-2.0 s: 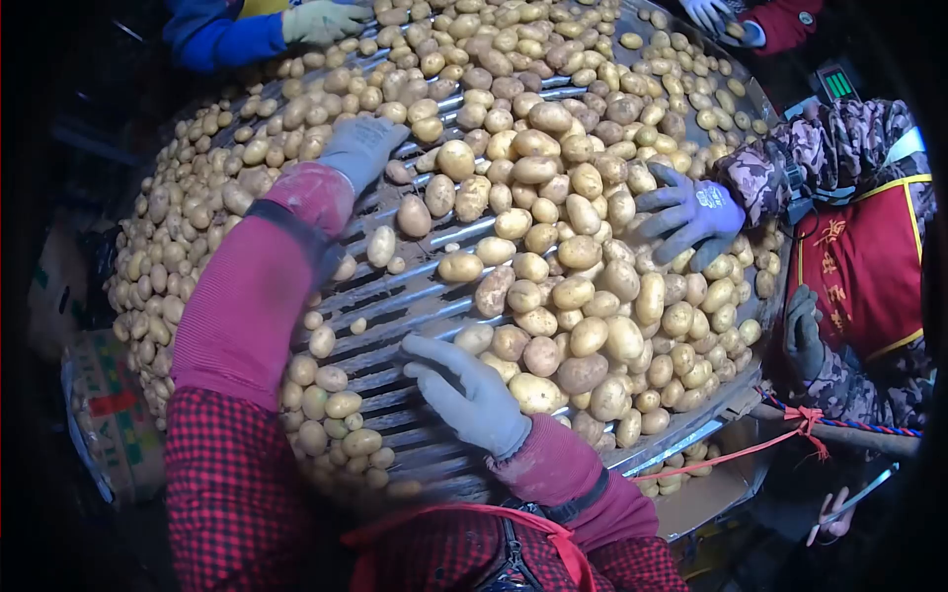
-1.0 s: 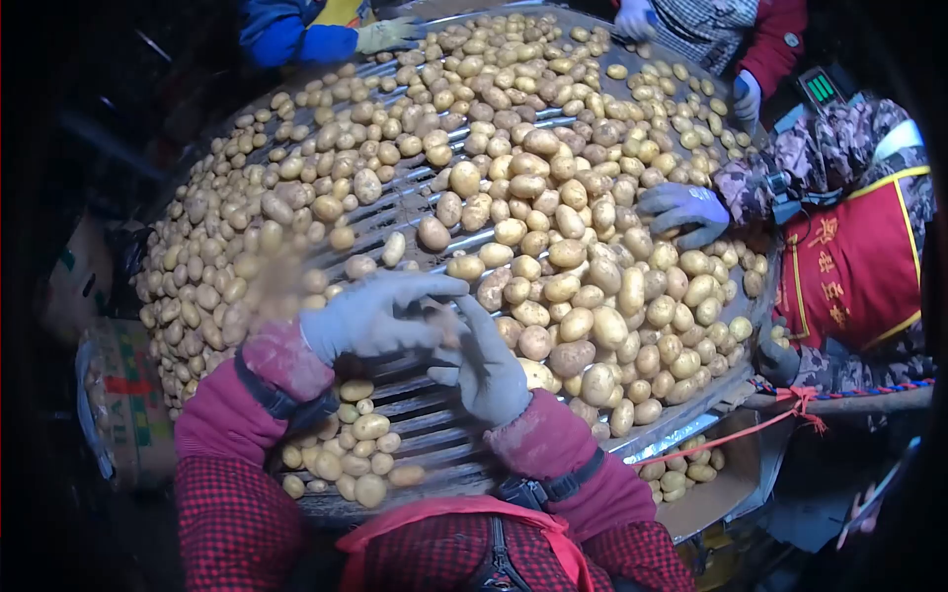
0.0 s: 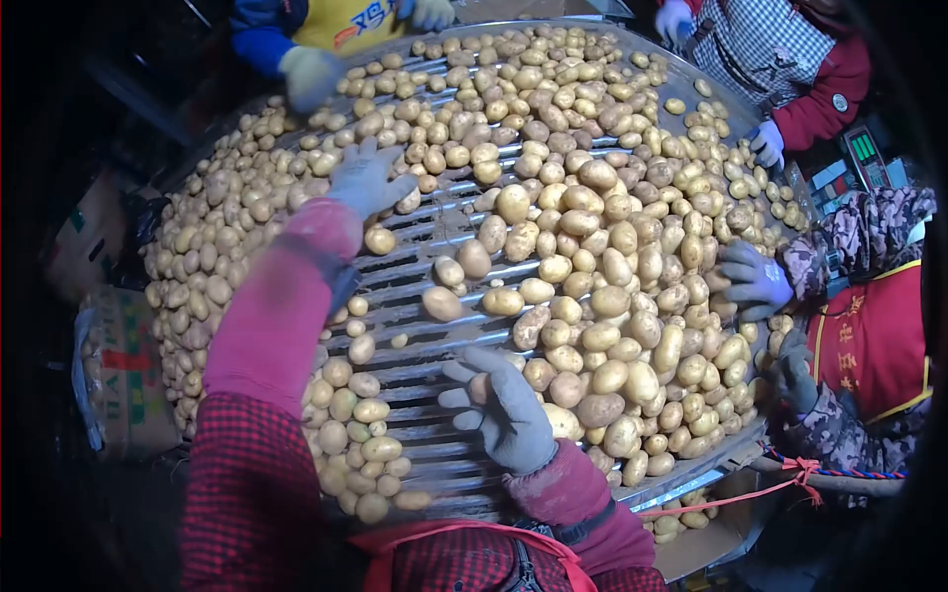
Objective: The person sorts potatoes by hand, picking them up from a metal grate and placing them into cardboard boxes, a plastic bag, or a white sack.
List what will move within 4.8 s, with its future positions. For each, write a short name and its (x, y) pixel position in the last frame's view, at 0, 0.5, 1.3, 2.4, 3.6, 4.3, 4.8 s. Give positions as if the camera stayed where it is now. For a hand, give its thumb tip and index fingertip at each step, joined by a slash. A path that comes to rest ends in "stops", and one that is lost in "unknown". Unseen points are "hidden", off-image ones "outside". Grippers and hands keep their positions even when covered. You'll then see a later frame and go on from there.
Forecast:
small reddish potato: (480, 388) (484, 390) (484, 392) (479, 409) stops
left hand: (407, 182)/(392, 144) (444, 275)/(446, 243) (431, 149)/(422, 125) (437, 198)/(438, 163) (444, 212)/(448, 191) (392, 240)/(385, 218) (421, 242)/(421, 214)
right hand: (500, 375)/(467, 353) (508, 369)/(467, 356) (510, 370)/(465, 358) (514, 364)/(474, 344) (514, 361)/(473, 345) (513, 367)/(477, 343) (513, 370)/(482, 341)

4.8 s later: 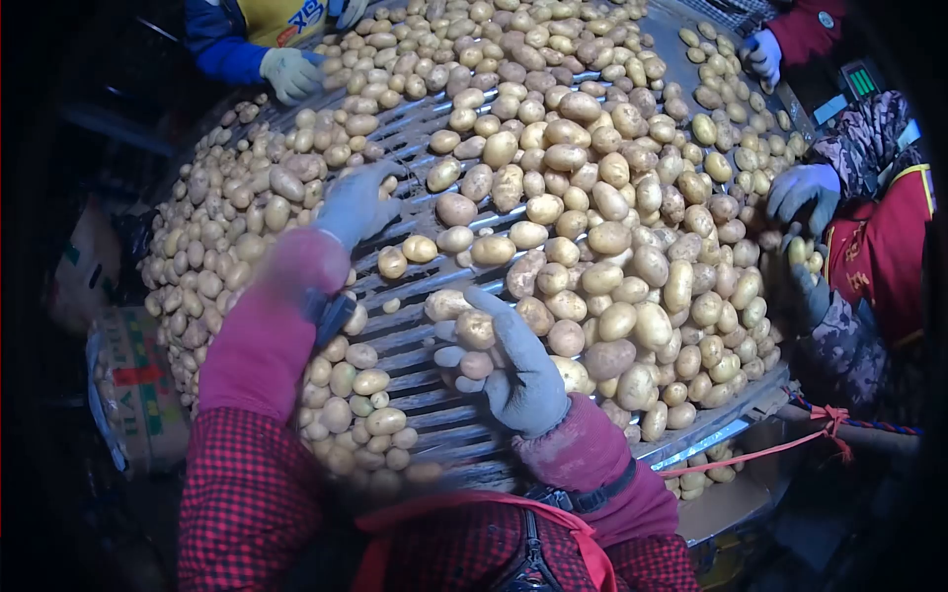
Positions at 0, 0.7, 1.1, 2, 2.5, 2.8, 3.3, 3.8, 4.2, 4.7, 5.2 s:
small reddish potato: (476, 364) (476, 367) (534, 428) hidden hidden hidden hidden hidden hidden hidden hidden
round blemished potato: (476, 329) (479, 328) (547, 389) outside hidden hidden hidden hidden hidden hidden hidden
left hand: (400, 200)/(398, 172) (390, 236)/(392, 198) (421, 347)/(420, 292) (645, 505)/(676, 472) (652, 570)/(684, 583) (627, 583)/(662, 587) outside/(694, 587) (621, 551)/(671, 544) (461, 498)/(461, 469) (367, 481)/(343, 438) (494, 371)/(492, 295)
right hand: (503, 322)/(468, 293) (514, 319)/(470, 289) (563, 412)/(562, 347) outside outside/(696, 585) (666, 564)/(670, 536) (702, 572)/(708, 553) (768, 544)/(774, 528) (654, 522)/(660, 471) (481, 501)/(469, 468) (504, 461)/(490, 428)

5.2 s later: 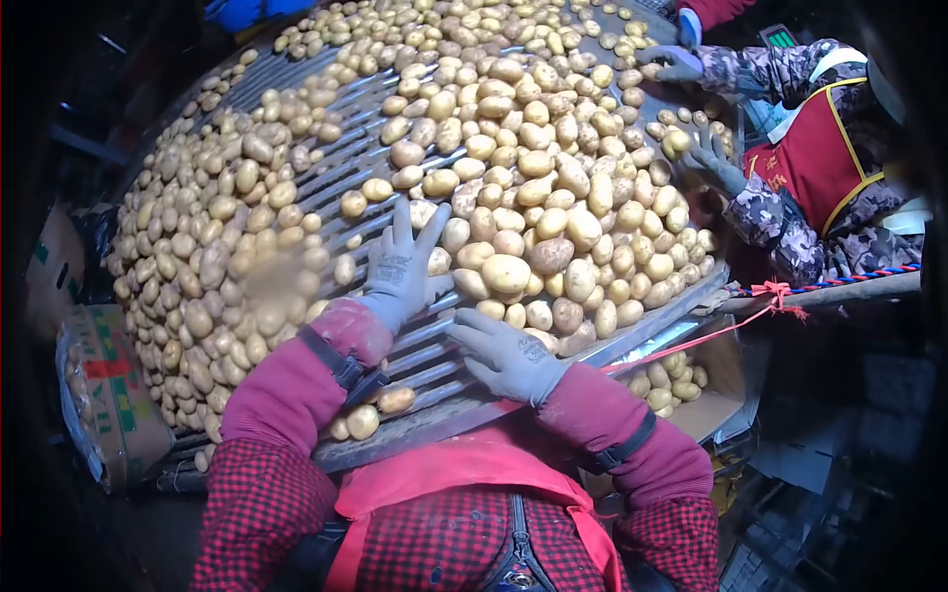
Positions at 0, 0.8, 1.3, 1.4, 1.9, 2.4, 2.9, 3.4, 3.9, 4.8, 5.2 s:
left hand: (451, 279)/(443, 206) (458, 129)/(447, 86) (180, 307)/(154, 301) (183, 296)/(155, 291) (233, 270)/(200, 254) (331, 200)/(303, 171) (430, 304)/(416, 260) (424, 347)/(423, 316) (424, 275)/(420, 239) (374, 160)/(367, 129) (385, 284)/(381, 238)
right hand: (471, 359)/(454, 325) (513, 156)/(511, 130) (453, 323)/(444, 284) (447, 336)/(437, 301) (447, 324)/(436, 298) (460, 295)/(450, 274) (495, 272)/(488, 248) (498, 273)/(489, 251) (515, 267)/(482, 249) (533, 253)/(492, 241) (533, 254)/(491, 242)

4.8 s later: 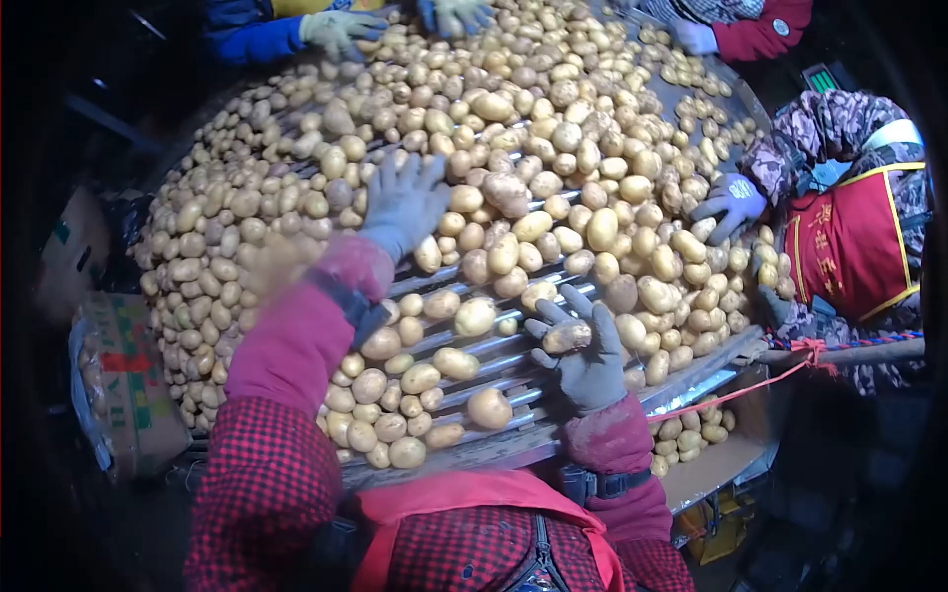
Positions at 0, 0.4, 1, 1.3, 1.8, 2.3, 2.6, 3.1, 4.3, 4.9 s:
oblong scabby potato: (566, 336) (566, 338) (569, 353) (570, 358) (574, 354) (574, 352) (576, 352) (586, 380) (669, 563) (658, 487)
large scabby potato: hidden hidden (531, 215) (559, 316) (565, 312) (567, 310) (569, 311) (581, 337) (690, 550) hidden
pinkish brown potato: hidden hidden hidden hidden hidden hidden (350, 191) (452, 281) (642, 420) (635, 440)
left hand: (441, 188)/(435, 154) (448, 321)/(447, 273) (541, 228)/(541, 189) (502, 274)/(508, 229) (412, 315)/(409, 264) (365, 207)/(351, 173) (362, 209)/(353, 168) (446, 317)/(459, 268) (644, 426)/(654, 405) (639, 453)/(647, 407)
right hand: (607, 307)/(563, 289) (607, 307)/(563, 289) (574, 330)/(569, 286) (599, 311)/(566, 283) (603, 307)/(568, 283) (603, 306)/(569, 281) (607, 306)/(571, 282) (626, 338)/(579, 306) (681, 542)/(697, 543) (704, 479)/(676, 450)

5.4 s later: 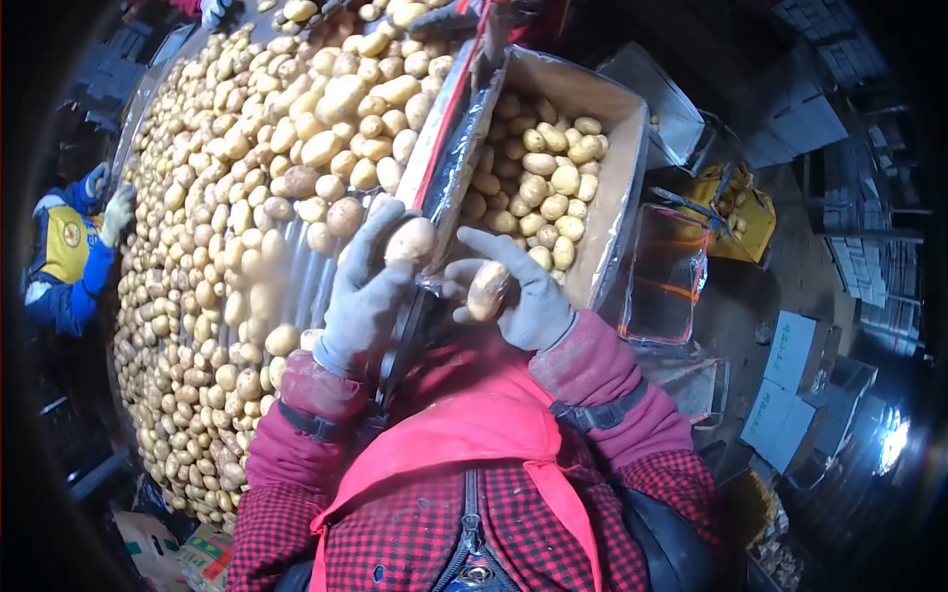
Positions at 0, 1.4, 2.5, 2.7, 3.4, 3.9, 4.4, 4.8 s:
small greenish potato: hidden hidden hidden hidden hidden (319, 306) (290, 324) (269, 338)
left hand: (402, 256)/(397, 208) (462, 260)/(480, 217) (229, 339)/(204, 312) (250, 381)/(243, 361) (263, 389)/(258, 368) (286, 339)/(274, 313) (256, 340)/(236, 309) (184, 401)/(166, 403)
right hand: (485, 280)/(463, 242) (718, 313)/(717, 289) (327, 262)/(319, 256) (326, 264)/(319, 256) (322, 258)/(316, 255) (291, 277)/(285, 298) (288, 330)/(267, 318) (236, 313)/(239, 317)

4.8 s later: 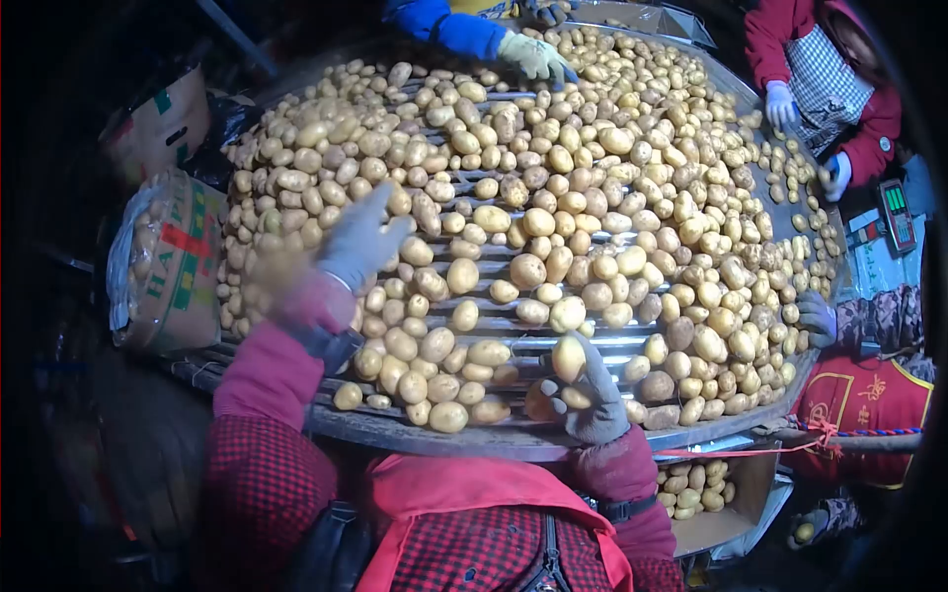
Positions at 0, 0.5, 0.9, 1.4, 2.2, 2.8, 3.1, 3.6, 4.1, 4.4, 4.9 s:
small greenish potato: (576, 397) (582, 383) (580, 385) (588, 386) (594, 380) (598, 384) (592, 388) (594, 391) (594, 390) (599, 388) (601, 385)
yellow-green oval potato: (569, 357) (576, 352) (578, 351) (588, 352) (598, 343) (620, 355) (619, 362) (617, 364) (616, 364) (621, 364) (626, 362)
left hand: (409, 223)/(390, 185) (437, 185)/(423, 150) (521, 249)/(506, 198) (436, 166)/(435, 138) (491, 210)/(486, 187) (587, 389)/(605, 330) (372, 327)/(358, 294) (432, 287)/(432, 272) (392, 368)/(379, 320) (489, 341)/(497, 295) (435, 220)/(443, 189)
right hand: (596, 358)/(570, 333) (607, 349)/(577, 325) (598, 349)/(577, 325) (613, 356)/(588, 328) (624, 342)/(595, 322) (589, 374)/(641, 334) (579, 383)/(641, 328) (558, 383)/(583, 338) (558, 378)/(567, 336) (564, 381)/(578, 335) (566, 368)/(588, 324)

